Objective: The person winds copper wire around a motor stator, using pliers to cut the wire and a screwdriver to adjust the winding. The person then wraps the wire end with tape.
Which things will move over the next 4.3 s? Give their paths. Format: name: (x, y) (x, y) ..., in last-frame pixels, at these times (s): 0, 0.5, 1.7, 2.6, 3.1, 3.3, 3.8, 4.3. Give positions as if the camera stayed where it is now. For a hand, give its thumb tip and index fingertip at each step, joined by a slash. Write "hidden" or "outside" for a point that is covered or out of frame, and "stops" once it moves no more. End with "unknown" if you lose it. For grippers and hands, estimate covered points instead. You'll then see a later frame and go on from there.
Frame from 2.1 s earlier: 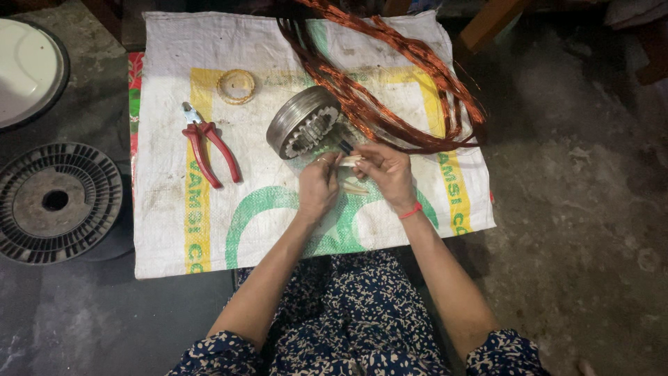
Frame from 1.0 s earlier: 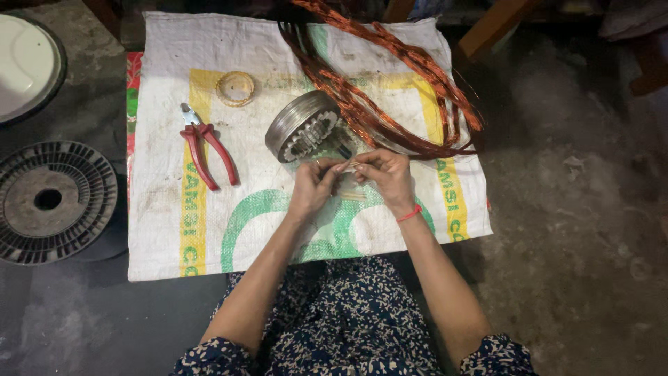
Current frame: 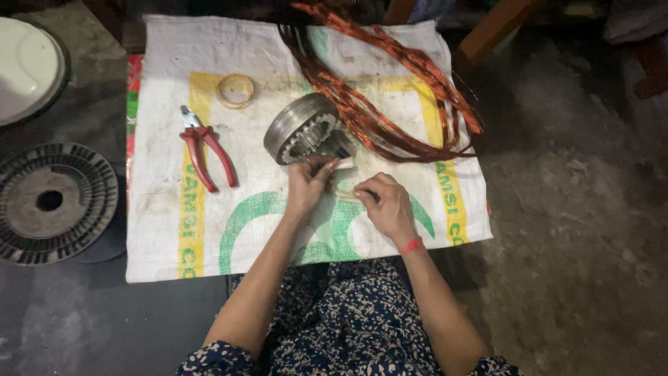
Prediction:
thin wooden wedge stick: (348, 195) (356, 171) (355, 172) hidden hidden hidden hidden hidden
translucent insulation film piece: hidden hidden hidden (329, 211) (361, 178) (365, 168) (357, 170) (348, 173)
right hand: (358, 194)/(358, 190) (376, 167)/(375, 168) (364, 159)/(365, 160) (321, 228)/(336, 201) (375, 178)/(374, 174) (376, 171)/(376, 166) (367, 171)/(369, 166) (355, 171)/(354, 161)

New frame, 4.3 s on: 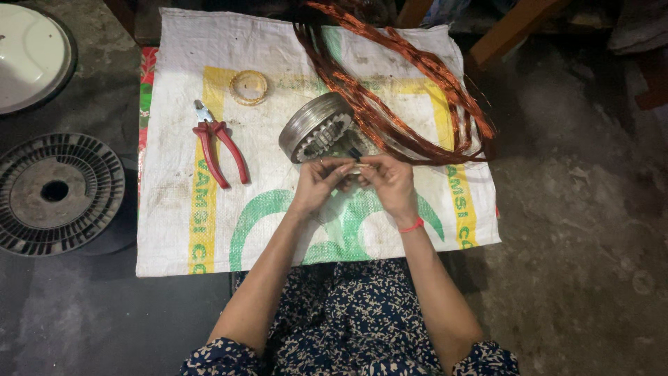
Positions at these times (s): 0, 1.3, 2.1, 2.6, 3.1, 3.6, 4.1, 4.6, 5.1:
small bunch of pale wooden strips: (355, 168) (357, 171) (356, 173) (347, 162) (341, 138) (348, 139) (360, 149) (354, 150) (354, 151)
left hand: (346, 166)/(353, 162) (351, 171)/(354, 165) (351, 172)/(352, 171) (350, 164)/(346, 156) (282, 119)/(281, 112) (279, 117)/(279, 106) (367, 157)/(360, 155) (356, 157)/(352, 155) (354, 154)/(353, 153)
right hand: (362, 170)/(361, 160) (363, 170)/(365, 167) (358, 177)/(365, 178) (354, 165)/(351, 165) (346, 140)/(351, 144) (353, 143)/(355, 140) (368, 158)/(369, 152) (365, 160)/(361, 152) (365, 158)/(364, 150)

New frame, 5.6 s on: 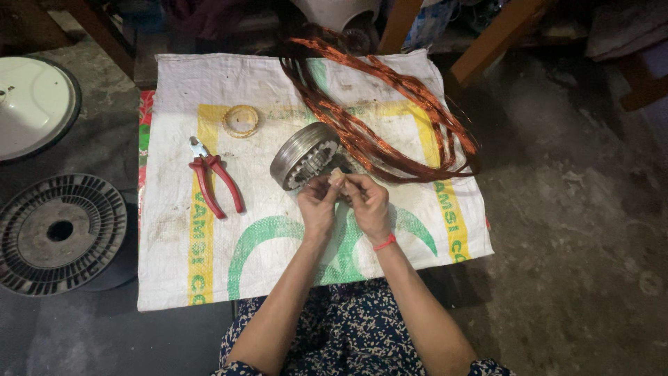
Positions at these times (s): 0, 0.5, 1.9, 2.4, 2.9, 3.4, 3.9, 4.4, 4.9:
small bunch of pale wooden strips: (337, 178) (336, 173) (330, 181) (326, 189) hidden hidden hidden hidden hidden
left hand: (339, 179)/(337, 177) (338, 178)/(336, 175) (330, 193)/(325, 174) (327, 188)/(327, 185) (324, 187)/(324, 184) (325, 191)/(323, 188) (327, 193)/(324, 189) (325, 192)/(324, 189) (306, 199)/(286, 194)
right hand: (347, 184)/(343, 179) (347, 179)/(344, 175) (343, 182)/(339, 176) (334, 189)/(331, 188) (334, 172)/(339, 171) (330, 179)/(331, 175) (329, 185)/(325, 174) (327, 190)/(320, 170) (324, 189)/(315, 170)

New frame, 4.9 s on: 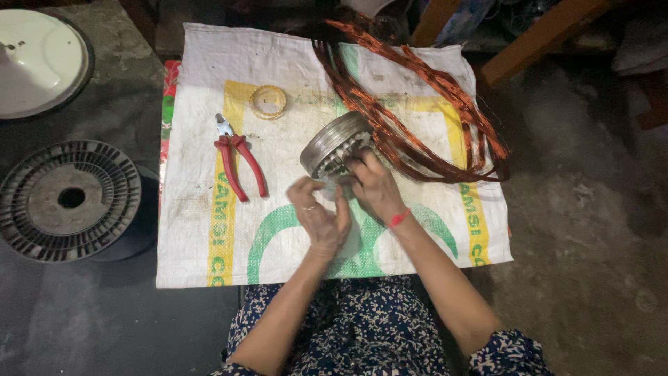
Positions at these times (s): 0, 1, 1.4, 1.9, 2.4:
left hand: (337, 188)/(319, 181) (332, 170)/(315, 150) (329, 174)/(317, 150) (335, 172)/(313, 144) (343, 230)/(339, 201)
right hand: (354, 179)/(347, 159) (354, 164)/(359, 155) (360, 170)/(345, 154) (380, 161)/(373, 146) (356, 199)/(378, 192)

